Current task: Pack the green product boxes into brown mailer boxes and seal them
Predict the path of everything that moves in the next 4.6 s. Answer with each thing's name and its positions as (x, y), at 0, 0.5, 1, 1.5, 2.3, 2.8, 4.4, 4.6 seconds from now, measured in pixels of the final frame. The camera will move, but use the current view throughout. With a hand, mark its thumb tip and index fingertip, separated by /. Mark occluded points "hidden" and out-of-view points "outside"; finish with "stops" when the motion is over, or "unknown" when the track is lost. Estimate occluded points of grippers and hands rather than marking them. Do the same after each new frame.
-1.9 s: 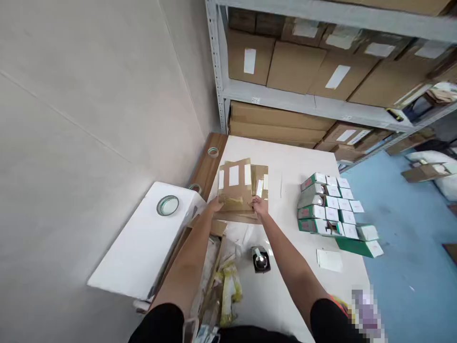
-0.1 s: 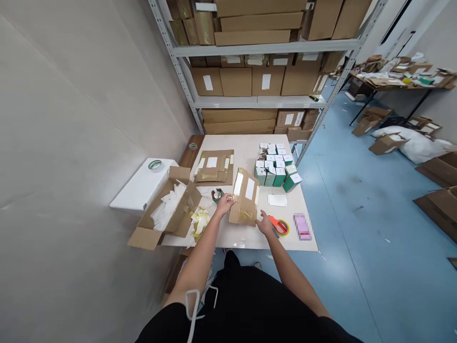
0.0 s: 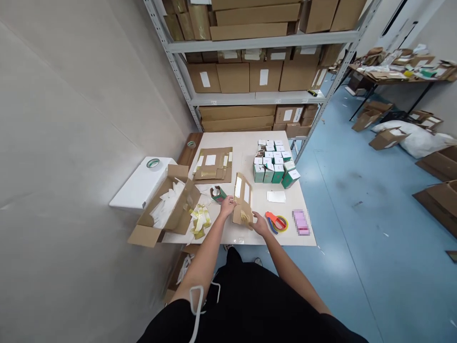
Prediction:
small brown mailer box: (243, 200) (244, 206) (246, 212) (241, 207) (241, 210) stops
left hand: (238, 202)/(235, 199) (241, 199)/(235, 199) (229, 197)/(226, 194) (231, 209)/(224, 199) (229, 208)/(225, 197) (229, 208)/(228, 200) (235, 210)/(223, 201) (234, 210)/(223, 202)
right hand: (249, 223)/(250, 212) (258, 223)/(255, 216) (265, 221)/(263, 212) (254, 215)/(258, 201) (252, 222)/(256, 209) (254, 218)/(257, 209) (259, 213)/(264, 203) (272, 214)/(275, 208)

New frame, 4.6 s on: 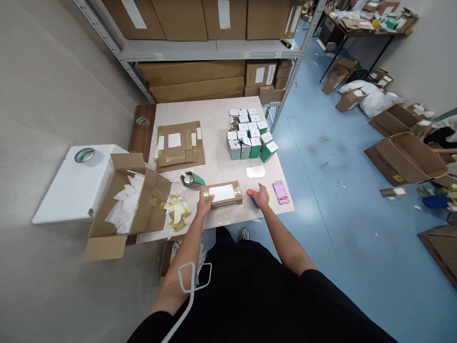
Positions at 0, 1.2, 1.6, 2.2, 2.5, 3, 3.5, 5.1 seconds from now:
small brown mailer box: (222, 194) (229, 195) (223, 197) (236, 196) stops
orange and blue tape dispenser: (254, 195) (270, 180) (246, 189) (250, 189) (245, 193) (243, 190) (241, 190) (233, 191)
left hand: (214, 195)/(199, 189) (221, 194)/(208, 187) (214, 198)/(202, 191) (226, 195)/(219, 187) (227, 196)/(218, 188) (230, 197)/(221, 184) (230, 188)/(231, 188) (220, 193)/(219, 195)
right hand: (254, 192)/(256, 185) (267, 187)/(268, 185) (245, 196)/(249, 195) (249, 197)/(254, 196) (245, 200)/(249, 198) (243, 196)/(249, 196) (241, 197)/(245, 197) (229, 193)/(237, 190)

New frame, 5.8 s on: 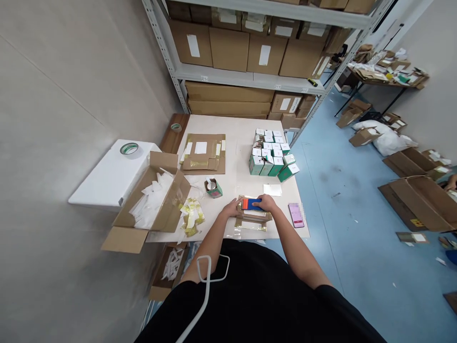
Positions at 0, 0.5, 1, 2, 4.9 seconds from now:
orange and blue tape dispenser: (251, 203) (258, 206) (290, 211) (284, 215) (287, 224)
left hand: (243, 218)/(243, 198) (243, 215)/(242, 198) (242, 215)/(242, 197) (242, 216)/(242, 199) (229, 200)/(226, 197)
right hand: (251, 204)/(256, 203) (258, 207)/(263, 205) (289, 211)/(295, 210) (284, 218)/(287, 217) (273, 205)/(270, 203)

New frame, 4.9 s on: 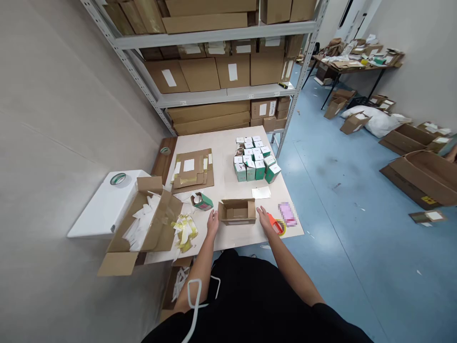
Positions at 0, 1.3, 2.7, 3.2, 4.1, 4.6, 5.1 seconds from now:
small brown mailer box: (237, 212) (241, 214) (163, 267) (162, 268) (169, 253) (185, 238) (227, 211)
small white padding sheet: hidden hidden hidden hidden (107, 228) (136, 218) (228, 210)
left hand: (215, 211)/(214, 208) (234, 228)/(232, 229) (162, 288)/(161, 288) (162, 288)/(161, 288) (168, 275)/(168, 276) (188, 255)/(187, 258) (225, 226)/(224, 226)

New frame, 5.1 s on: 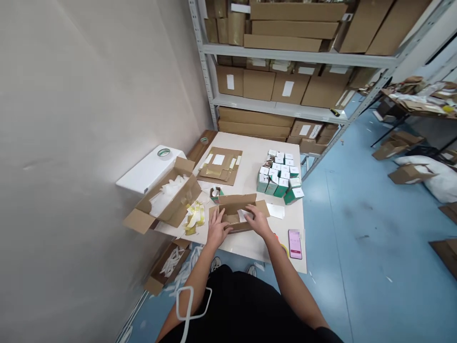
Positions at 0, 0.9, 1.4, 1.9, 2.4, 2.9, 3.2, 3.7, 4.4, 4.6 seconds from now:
small brown mailer box: (238, 213) (240, 216) (241, 216) (241, 216) (241, 216) (241, 216) (241, 217) (240, 215) (232, 226) (207, 228)
green product box: (216, 194) (216, 194) (213, 195) (208, 194) (218, 192) (239, 214) (238, 214) (240, 214) (232, 228) (207, 231)
small white padding sheet: (243, 215) (218, 204) (214, 205) (214, 205) (214, 205) hidden hidden hidden hidden hidden
left hand: (231, 227)/(230, 227) (225, 214)/(230, 212) (210, 192)/(206, 188) unknown
right hand: (245, 215)/(243, 207) (229, 203)/(232, 197) unknown

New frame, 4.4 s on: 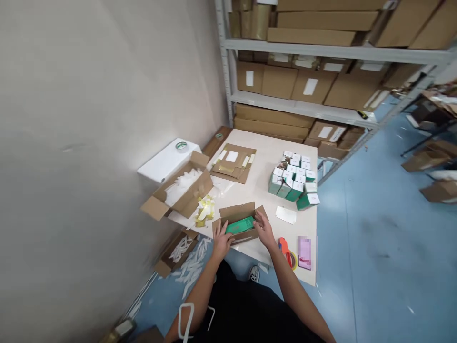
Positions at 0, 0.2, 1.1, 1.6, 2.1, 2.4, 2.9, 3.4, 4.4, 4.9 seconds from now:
small brown mailer box: (239, 224) (215, 223) (187, 216) (189, 216) (188, 213) (196, 210) (230, 212) (247, 209) (248, 217) (248, 215)
green product box: (239, 226) (209, 227) (151, 215) (146, 212) (151, 211) (168, 207) (222, 209) (229, 202) (228, 192) (228, 192)
long white padding sheet: hidden hidden hidden (190, 186) (182, 184) (187, 175) (241, 185) (243, 215) (243, 215) (245, 213)
left hand: (232, 238)/(232, 241) (212, 240)/(213, 242) (177, 231)/(180, 233) (180, 230)/(179, 233) (180, 229)/(180, 232) (189, 225)/(190, 227) (222, 225)/(223, 226) (236, 220)/(241, 213) stops
right hand: (253, 221)/(255, 210) (227, 217)/(227, 205) (186, 189)/(183, 187) (189, 186)/(189, 185) (187, 177)/(184, 174) (196, 169)/(197, 168) (253, 186)/(255, 181) (255, 208)/(254, 203) (242, 220)/(243, 214) unknown

